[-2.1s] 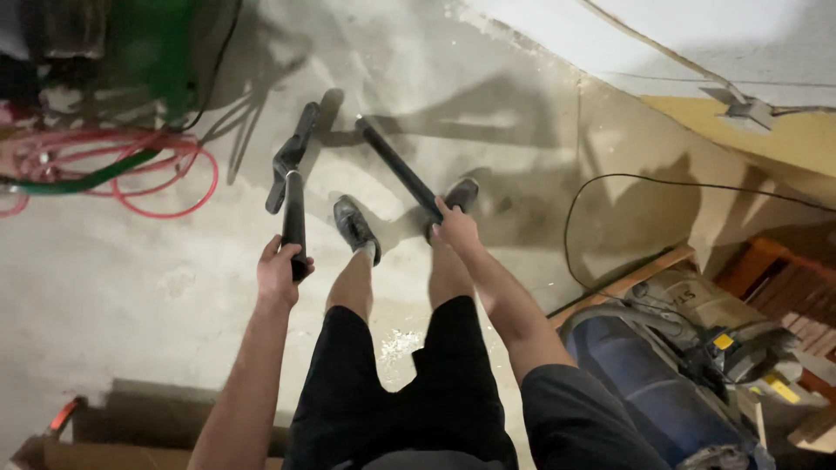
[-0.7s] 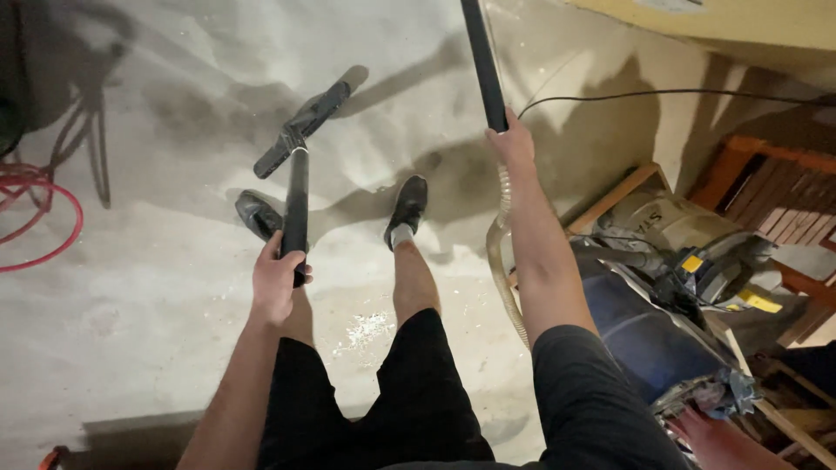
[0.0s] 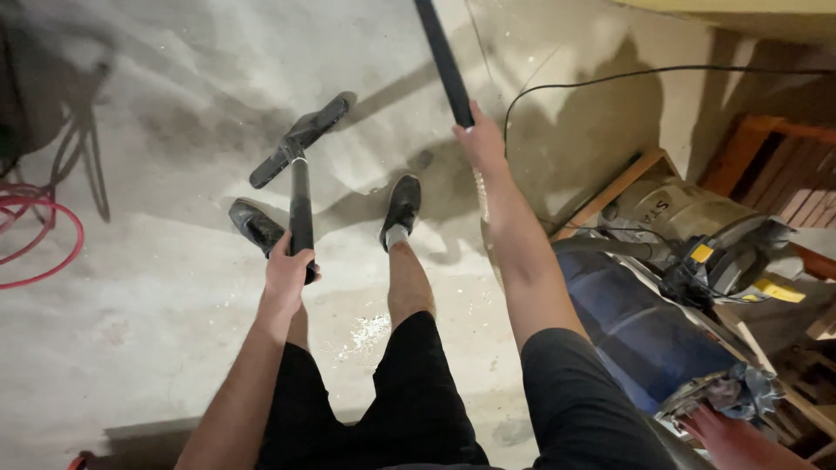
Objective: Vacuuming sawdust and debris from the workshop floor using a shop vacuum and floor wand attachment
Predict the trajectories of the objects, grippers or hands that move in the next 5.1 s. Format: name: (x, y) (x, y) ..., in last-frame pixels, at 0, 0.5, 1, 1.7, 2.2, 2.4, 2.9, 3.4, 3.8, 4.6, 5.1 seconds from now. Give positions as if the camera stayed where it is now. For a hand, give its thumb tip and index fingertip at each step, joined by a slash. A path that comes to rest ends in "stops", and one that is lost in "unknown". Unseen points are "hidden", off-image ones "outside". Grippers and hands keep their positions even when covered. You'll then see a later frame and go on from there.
black floor nozzle with extension tube: (300, 176) (310, 175) (316, 176) (310, 174) (303, 200) (295, 220) (223, 259) (193, 299) (241, 273) (360, 246) (323, 276)
black vacuum wand tube: (443, 59) (564, 74) (513, 75) (564, 98) (682, 126) (703, 110) (686, 98) (745, 92) (750, 122) (557, 276) (587, 330)
beige ribbed vacuum hose: (489, 235) (518, 243) (481, 227) (525, 252) (547, 374) (548, 367) (559, 355) (578, 327) (602, 336) (637, 442) outside
left hand: (314, 252)/(291, 235) (319, 252)/(295, 236) (321, 253)/(299, 235) (314, 255)/(289, 236) (308, 274)/(301, 258) (302, 301)/(290, 276) (258, 344)/(240, 310) (215, 360)/(196, 329) (249, 328)/(241, 315) (355, 298)/(350, 289) (390, 283)/(388, 287)
right hand: (456, 130)/(472, 106) (539, 121)/(562, 115) (496, 114)/(506, 104) (548, 160)/(569, 149) (652, 254)/(694, 223) (672, 239)/(720, 210) (654, 208)/(695, 170) (697, 172)/(714, 148) (692, 216)/(703, 191) (587, 362)/(598, 323) (731, 440)/(731, 380)

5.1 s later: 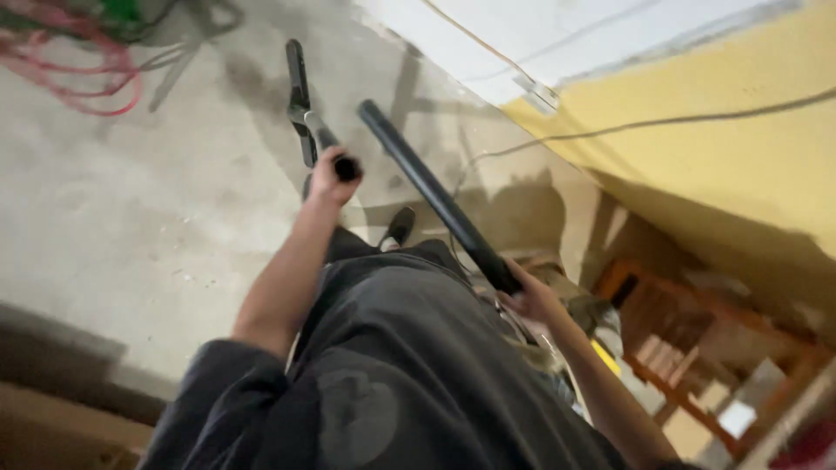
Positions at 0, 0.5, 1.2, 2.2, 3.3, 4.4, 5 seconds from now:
black floor nozzle with extension tube: (313, 123) (214, 76) outside (227, 142) (441, 173) (435, 227) (466, 228)
black vacuum wand tube: (438, 196) (423, 229) (351, 260) (263, 374) (399, 249) (354, 334) (434, 274)
beige ribbed vacuum hose: (538, 352) (550, 398) hidden (361, 467) (416, 317) (407, 426) (447, 340)
left hand: (346, 150)/(342, 158) (320, 104)/(322, 114) (306, 122)/(304, 126) (279, 253)/(276, 254) (409, 232)/(400, 216) (367, 330)/(360, 319) (439, 260)/(444, 248)
right hand: (497, 299)/(504, 257) (493, 333)/(498, 289) (381, 372)/(400, 334) outside/(265, 464) (379, 295)/(386, 297) (320, 388)/(321, 391) (404, 314)/(411, 316)

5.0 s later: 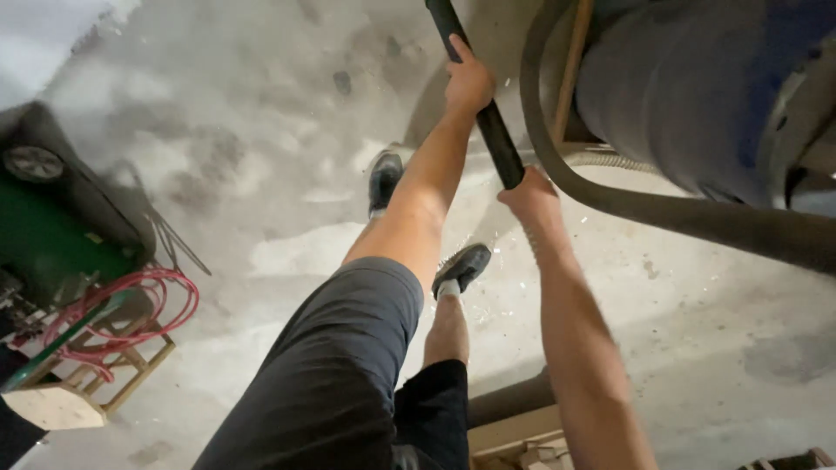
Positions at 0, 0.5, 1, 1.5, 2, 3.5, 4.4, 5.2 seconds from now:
black floor nozzle with extension tube: (438, 7) (429, 58) (450, 187) (218, 34) (281, 104) (514, 229) (498, 199) (485, 270)
black vacuum wand tube: (486, 111) (491, 266) (518, 391) (363, 200) (407, 271) (530, 388) (527, 360) (535, 440)
beige ribbed vacuum hose: (601, 159) (688, 273) (692, 371) (588, 231) (597, 247) (683, 283) (718, 351) (661, 375)
left hand: (482, 84)/(468, 65) (500, 254)/(472, 218) (526, 373)/(497, 336) (377, 183)/(328, 159) (416, 257)/(370, 233) (544, 386)/(520, 347) (519, 359)/(535, 345) (552, 440)/(544, 437)
right hand: (501, 203)/(519, 190) (503, 357)/(518, 348) outside (401, 277)/(414, 263) (440, 349)/(458, 331) (527, 469)/(542, 454) (530, 435)/(542, 422) outside

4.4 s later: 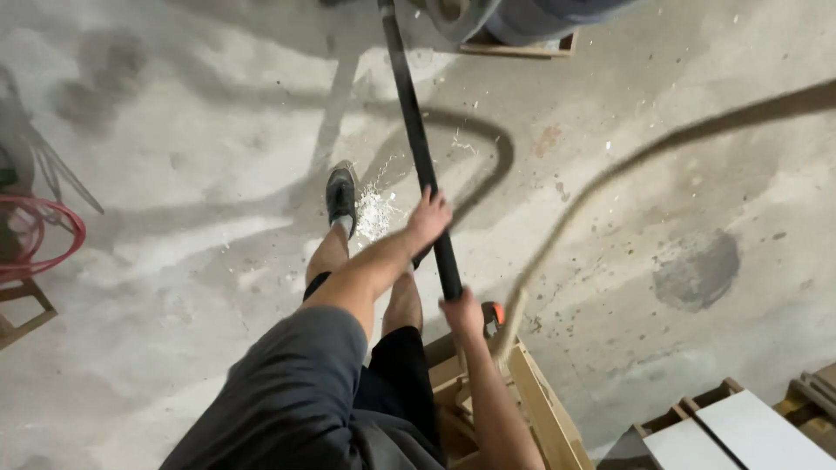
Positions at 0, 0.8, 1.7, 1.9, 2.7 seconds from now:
black floor nozzle with extension tube: (393, 39) (393, 145) (351, 155) (334, 203) (318, 236)
black vacuum wand tube: (438, 228) (453, 323) (505, 227) (512, 232) (472, 235)
beige ribbed vacuum hose: (601, 180) (562, 231) (514, 118) (533, 101) (600, 164)
left hand: (430, 229)/(445, 215) (472, 328)/(464, 327) (507, 222)/(507, 220) (509, 229)/(509, 226) (479, 229)/(475, 219)
right hand: (443, 302)/(456, 295) (473, 408)/(488, 397) (566, 266)/(570, 252) (580, 255)/(584, 242) (538, 252)/(538, 238)

